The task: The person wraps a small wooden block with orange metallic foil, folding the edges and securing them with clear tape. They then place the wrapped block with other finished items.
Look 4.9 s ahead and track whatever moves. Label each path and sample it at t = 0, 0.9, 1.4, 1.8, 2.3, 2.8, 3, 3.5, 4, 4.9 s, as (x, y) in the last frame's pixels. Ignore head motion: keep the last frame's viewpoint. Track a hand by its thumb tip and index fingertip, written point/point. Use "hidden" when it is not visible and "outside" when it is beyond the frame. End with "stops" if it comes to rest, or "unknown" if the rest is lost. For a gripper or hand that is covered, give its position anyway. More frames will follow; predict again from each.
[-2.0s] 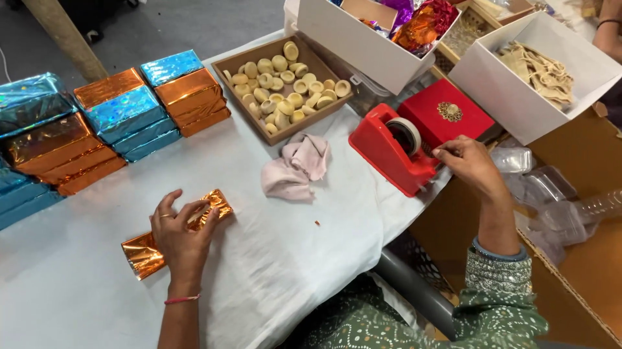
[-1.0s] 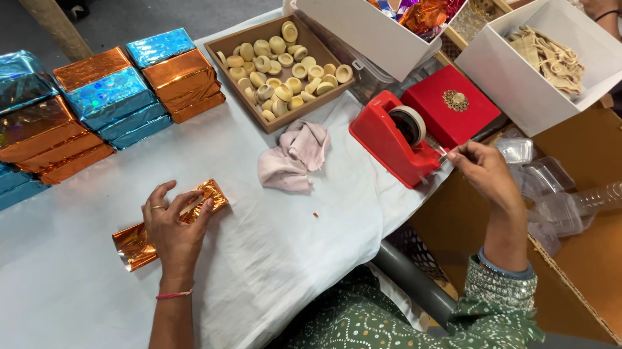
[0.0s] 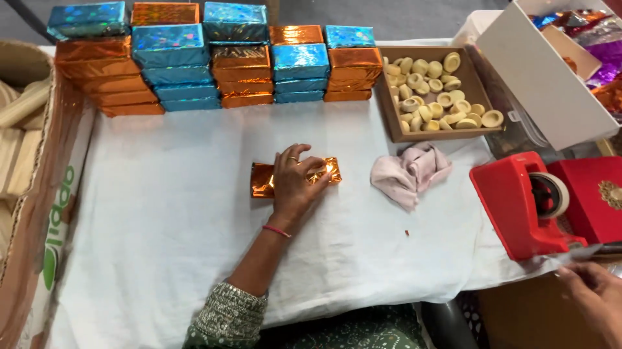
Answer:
wooden block wrapped in orange foil: (295, 175) (300, 174) (301, 173) (297, 172) (301, 171) (293, 172) (295, 171) (281, 175) stops
strip of clear tape: (573, 257) (328, 162) (326, 164) hidden hidden hidden hidden hidden hidden hidden
left hand: (330, 174)/(322, 165) (332, 174)/(319, 159) (335, 174)/(319, 157) (334, 172)/(318, 155) (268, 149)/(262, 139) (282, 190)/(253, 146) (278, 192)/(256, 146) (263, 181)/(261, 166) (261, 178)/(264, 175) (282, 187)/(274, 166)
right hand: (564, 263)/(561, 265) (331, 159)/(335, 162) (331, 158)/(343, 150) (355, 141)/(355, 143) (337, 161)/(342, 144) (328, 170)/(333, 152) (327, 167)/(333, 150) (291, 186)/(285, 162) (288, 186)/(280, 156) (288, 176)/(280, 161)

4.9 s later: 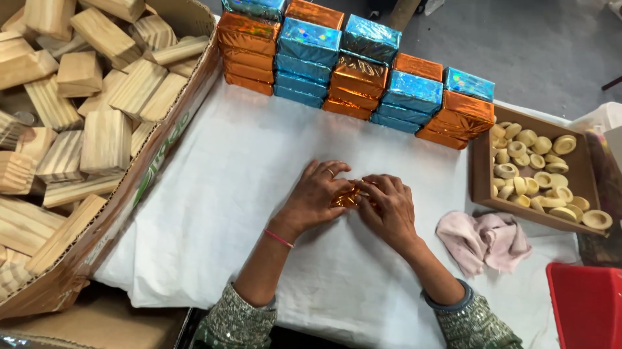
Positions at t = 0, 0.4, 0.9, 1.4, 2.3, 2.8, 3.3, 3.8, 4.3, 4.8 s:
left hand: (350, 207)/(350, 185) (335, 190)/(338, 184) (347, 202)/(353, 188) (344, 196)/(348, 190) (347, 212)/(350, 190) (343, 207)/(345, 191) (346, 207)/(349, 190) (343, 198)/(344, 191) (338, 200)/(342, 190) (350, 205)/(351, 189)
right hand: (359, 198)/(357, 182) (350, 207)/(354, 185) (352, 204)/(358, 187) (359, 207)/(362, 180) (359, 201)/(358, 191) (359, 202)/(358, 192) (350, 212)/(356, 193) (358, 210)/(357, 186) (360, 202)/(362, 186) (361, 202)/(363, 187)

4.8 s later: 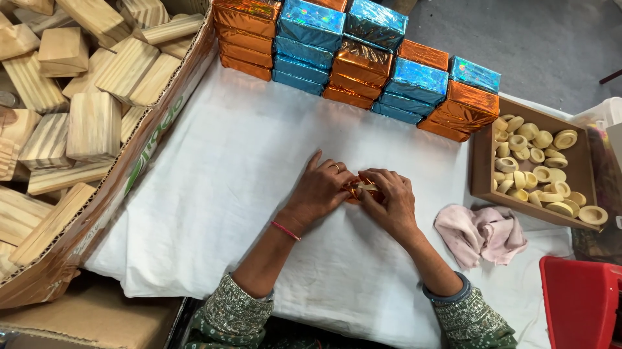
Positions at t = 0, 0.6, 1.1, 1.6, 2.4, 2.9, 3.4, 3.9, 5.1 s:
wooden block wrapped in orange foil: (355, 189) (354, 190) (354, 191) (352, 189) (354, 189) (356, 188) (359, 188) (359, 187) (372, 191)
left hand: (350, 194)/(351, 177) (343, 186)/(343, 179) (346, 190)/(348, 185) (320, 180)/(326, 161) (342, 173)/(337, 170) (346, 182)/(347, 165) stops
right hand: (360, 191)/(363, 177) (355, 195)/(357, 184) (352, 196)/(361, 180) (355, 196)/(358, 188) (356, 195)/(358, 187) (354, 196)/(357, 185) stops

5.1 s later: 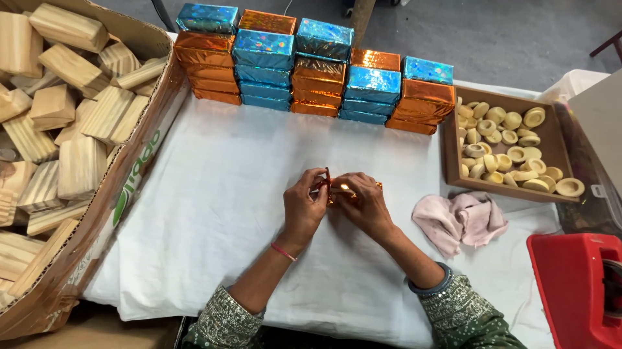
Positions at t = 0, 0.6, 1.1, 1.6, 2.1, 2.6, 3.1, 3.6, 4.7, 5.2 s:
left hand: (326, 184)/(324, 170) (340, 189)/(341, 172) (306, 179)/(311, 163) (347, 202)/(323, 170) (346, 202)/(334, 170) (343, 201)/(337, 171) (310, 182)/(307, 160) (334, 197)/(329, 170) (343, 201)/(343, 177) (330, 198)/(325, 176)
right hand: (334, 197)/(333, 184) (347, 190)/(342, 156) (347, 190)/(340, 179) (353, 186)/(343, 178) (367, 182)/(354, 168) (369, 184)/(363, 170) (360, 200)/(349, 194) (357, 201)/(348, 193) (366, 199)/(352, 187) (360, 200)/(350, 192)

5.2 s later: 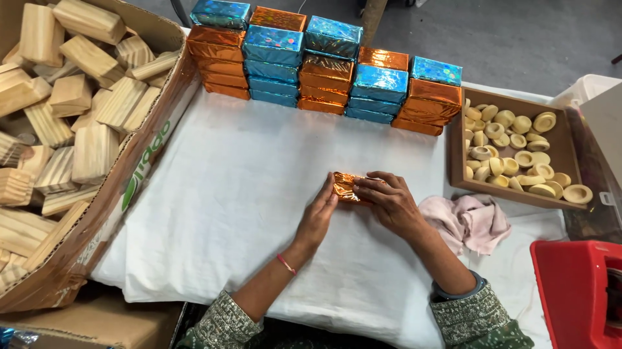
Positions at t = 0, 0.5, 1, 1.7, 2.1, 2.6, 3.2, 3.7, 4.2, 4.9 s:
strip of clear tape: hidden hidden hidden hidden hidden outside outside outside (391, 216) (359, 185)
left hand: (334, 194)/(331, 173) (350, 209)/(342, 176) (358, 219)/(350, 184) (347, 217)/(344, 190) (346, 214)/(345, 190) (346, 214)/(345, 189) (338, 207)/(341, 189) (334, 203)/(345, 184) stops
right hand: (364, 198)/(355, 189) (363, 200)/(354, 191) (395, 197)/(388, 179) outside outside outside outside outside (394, 217)/(398, 219) (360, 182)/(366, 187)

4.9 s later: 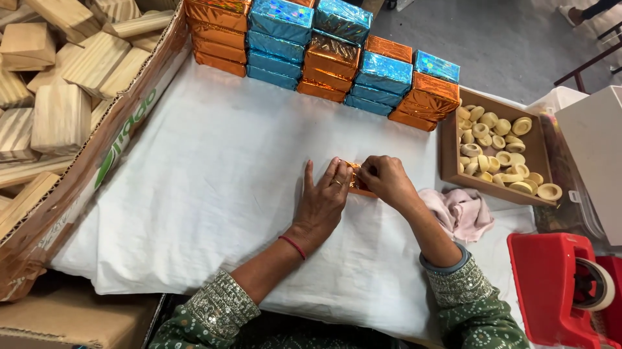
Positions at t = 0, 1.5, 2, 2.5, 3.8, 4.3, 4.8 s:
left hand: (334, 191)/(347, 169) (344, 194)/(351, 165) (336, 164)/(334, 157) (320, 151)/(329, 148) (339, 158)/(331, 141) (349, 185)/(343, 152) (345, 187)/(344, 156)
right hand: (360, 169)/(364, 174) (388, 178)/(391, 177) (377, 186)/(383, 178) (391, 186)/(390, 172) (389, 190)/(396, 168) (384, 196)/(389, 167) (380, 201)/(385, 169)

